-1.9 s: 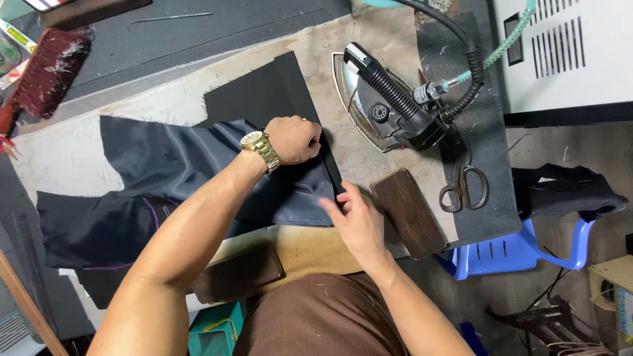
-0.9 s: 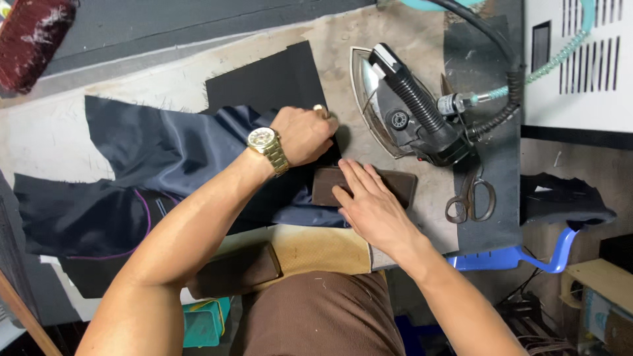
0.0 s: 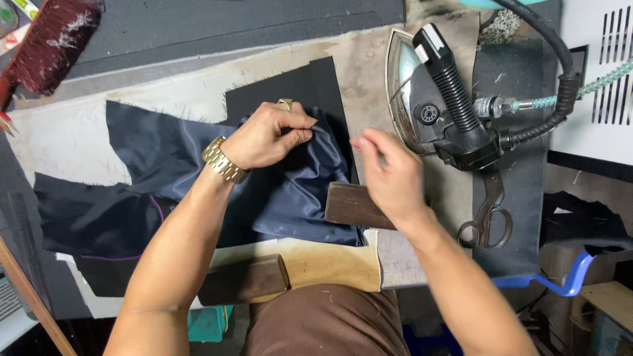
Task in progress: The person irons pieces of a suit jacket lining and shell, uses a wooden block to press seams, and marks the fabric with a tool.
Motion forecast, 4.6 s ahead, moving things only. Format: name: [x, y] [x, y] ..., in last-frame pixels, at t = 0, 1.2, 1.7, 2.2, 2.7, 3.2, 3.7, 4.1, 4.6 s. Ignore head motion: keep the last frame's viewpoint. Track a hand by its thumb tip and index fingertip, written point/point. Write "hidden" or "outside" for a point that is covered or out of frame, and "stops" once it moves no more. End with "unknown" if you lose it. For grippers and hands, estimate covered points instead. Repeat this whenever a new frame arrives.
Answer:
black jacket panel with navy lining: [193, 178] [192, 167] [197, 167] [201, 166] [198, 166] [199, 170] [205, 171] [204, 172] [201, 182]
brown wooden block: [366, 207] [366, 207] [366, 207] [366, 207] [366, 207] [366, 207] [379, 205] [378, 206] [378, 210]
left hand: [313, 135]/[319, 134] [325, 120]/[334, 109] [324, 122]/[323, 118] [323, 120]/[325, 119] [325, 120]/[326, 117] [332, 106]/[328, 106] [332, 107]/[331, 104] [329, 100]/[324, 101] [325, 100]/[326, 101]
right hand: [359, 141]/[356, 135] [326, 131]/[339, 116] [337, 160]/[344, 136] [335, 155]/[340, 143] [330, 134]/[335, 120] [343, 179]/[343, 167] [344, 201]/[347, 188] [333, 210]/[345, 188] [427, 79]/[462, 48]

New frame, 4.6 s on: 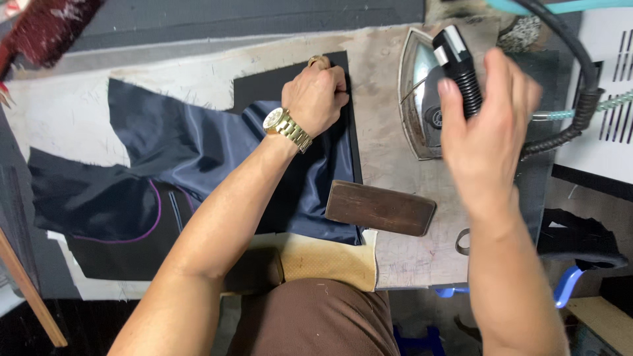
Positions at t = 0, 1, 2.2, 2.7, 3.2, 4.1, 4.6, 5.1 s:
black jacket panel with navy lining: [203, 168] [201, 169] [198, 165] [203, 162] [206, 169] [194, 164] [190, 159] [202, 170]
steam iron: [443, 99] [401, 162] [448, 124] [410, 165] [485, 35] [487, 15] stops
left hand: [336, 94]/[336, 96] [342, 90]/[333, 83] [344, 84]/[328, 85] [344, 83]/[325, 88] [338, 89]/[330, 83] [243, 128]/[215, 97] [242, 123]/[225, 94] [284, 216]/[284, 196]
right hand: [447, 82]/[488, 52] [372, 175]/[389, 149] [431, 112]/[433, 76] [387, 199]/[403, 166] outside/[500, 18] [345, 95]/[339, 75] [348, 180]/[349, 162] [375, 214]/[373, 206]

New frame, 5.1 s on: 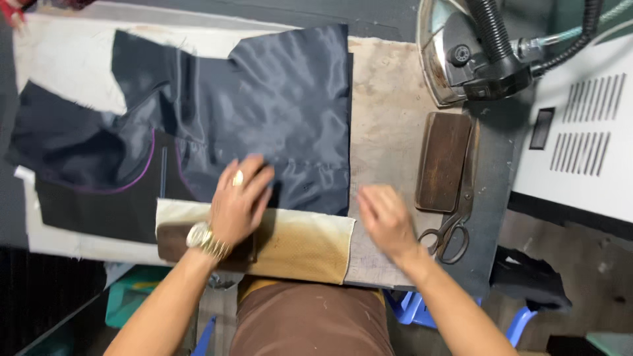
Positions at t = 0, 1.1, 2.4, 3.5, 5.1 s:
black jacket panel with navy lining: [198, 133] [198, 133] [223, 135] outside [46, 264]
tan pressing cloth: [277, 243] [198, 243] hidden outside outside
left hand: [269, 190]/[274, 168] [146, 203]/[151, 155] [91, 237]/[64, 218] unknown
right hand: [355, 201]/[355, 194] [203, 239]/[205, 236] [335, 243]/[332, 229] outside outside/[449, 354]

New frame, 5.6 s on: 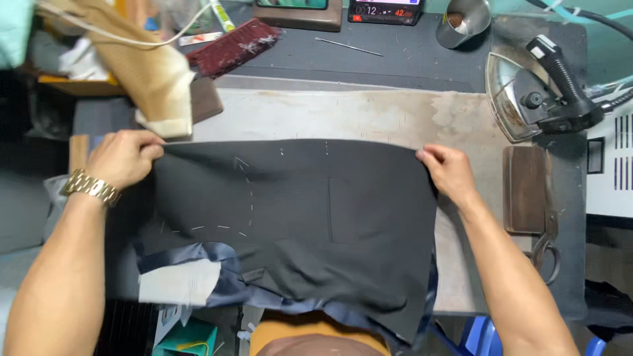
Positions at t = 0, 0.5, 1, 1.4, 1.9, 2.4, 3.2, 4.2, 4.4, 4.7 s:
black jacket panel with navy lining: [282, 227] [276, 172] [299, 171] [301, 173] [322, 176] [310, 182] [303, 188] [303, 188] [303, 188] [279, 191]
brown wooden block: [525, 189] [525, 189] [525, 189] [525, 189] [525, 189] [525, 189] [529, 175] [426, 126] [468, 127] [495, 131]
left hand: [158, 152]/[165, 147] [298, 125]/[301, 104] [326, 124]/[331, 99] [402, 268]/[387, 251] [388, 225]/[375, 229] [358, 208]/[358, 213] [423, 213]/[427, 193] [323, 175]/[329, 164] [303, 147]/[307, 134] [251, 112]/[255, 93]
right hand: [419, 154]/[420, 152] [298, 133]/[299, 120] [412, 138]/[417, 125] [453, 217]/[450, 210] [444, 209]/[445, 203] [421, 215]/[429, 202] [497, 196]/[527, 183] [406, 142]/[409, 116] [448, 126]/[470, 117] [415, 117]/[419, 106]

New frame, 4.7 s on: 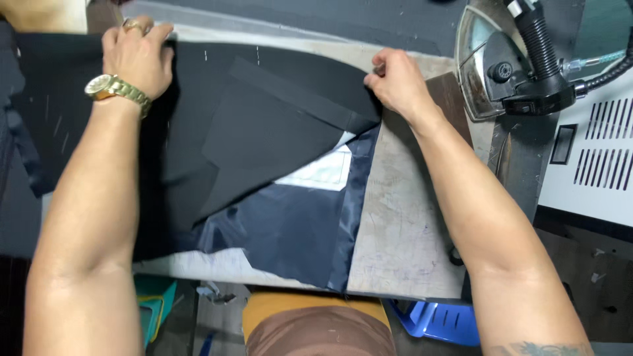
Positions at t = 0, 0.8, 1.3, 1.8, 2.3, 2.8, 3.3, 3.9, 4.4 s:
black jacket panel with navy lining: [198, 153] [205, 146] [205, 146] [205, 146] [205, 146] [212, 152] [225, 171] [254, 192] [254, 192]
brown wooden block: [450, 104] [430, 109] [401, 87] stops
left hand: [168, 53]/[172, 29] [294, 194]/[303, 180] [321, 223]/[322, 206] [336, 254]/[345, 240] [316, 262]/[322, 252] [340, 265]/[350, 257] [349, 275]/[359, 266] [350, 277]/[361, 264] [344, 276]/[359, 266]
right hand: [364, 79]/[372, 66] [412, 136]/[435, 122] [373, 174]/[361, 157] [360, 262]/[364, 246] [370, 258]/[385, 237] [356, 260]/[362, 257] [354, 294]/[356, 286] [355, 296]/[358, 289] [498, 104]/[519, 76]

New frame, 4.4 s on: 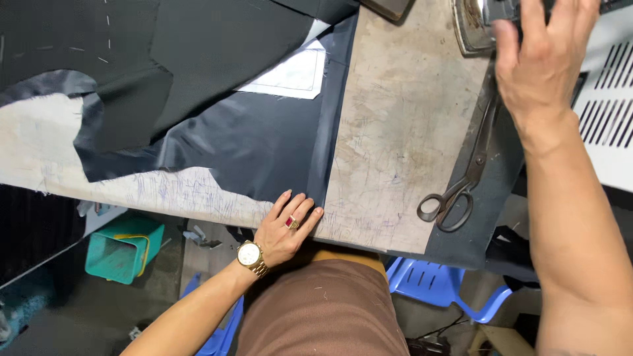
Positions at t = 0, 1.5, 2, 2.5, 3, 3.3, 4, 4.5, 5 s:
steam iron: [485, 25] [396, 168] [352, 158] [383, 236] [393, 161] [385, 133] [412, 105] [395, 107] [409, 79]
left hand: [303, 218]/[320, 209] [305, 228]/[319, 214] [310, 226]/[319, 216] [313, 220]/[322, 211] [315, 231]/[323, 221] [316, 228]/[323, 220] [317, 219]/[322, 217] stops
right hand: [497, 23]/outside [383, 213]/[409, 179] [327, 199]/[364, 174] [369, 292]/[388, 260] [373, 178]/[401, 167] [357, 134]/[389, 132] [394, 91]/[429, 100] [377, 116]/[411, 109] [397, 47]/[420, 68]

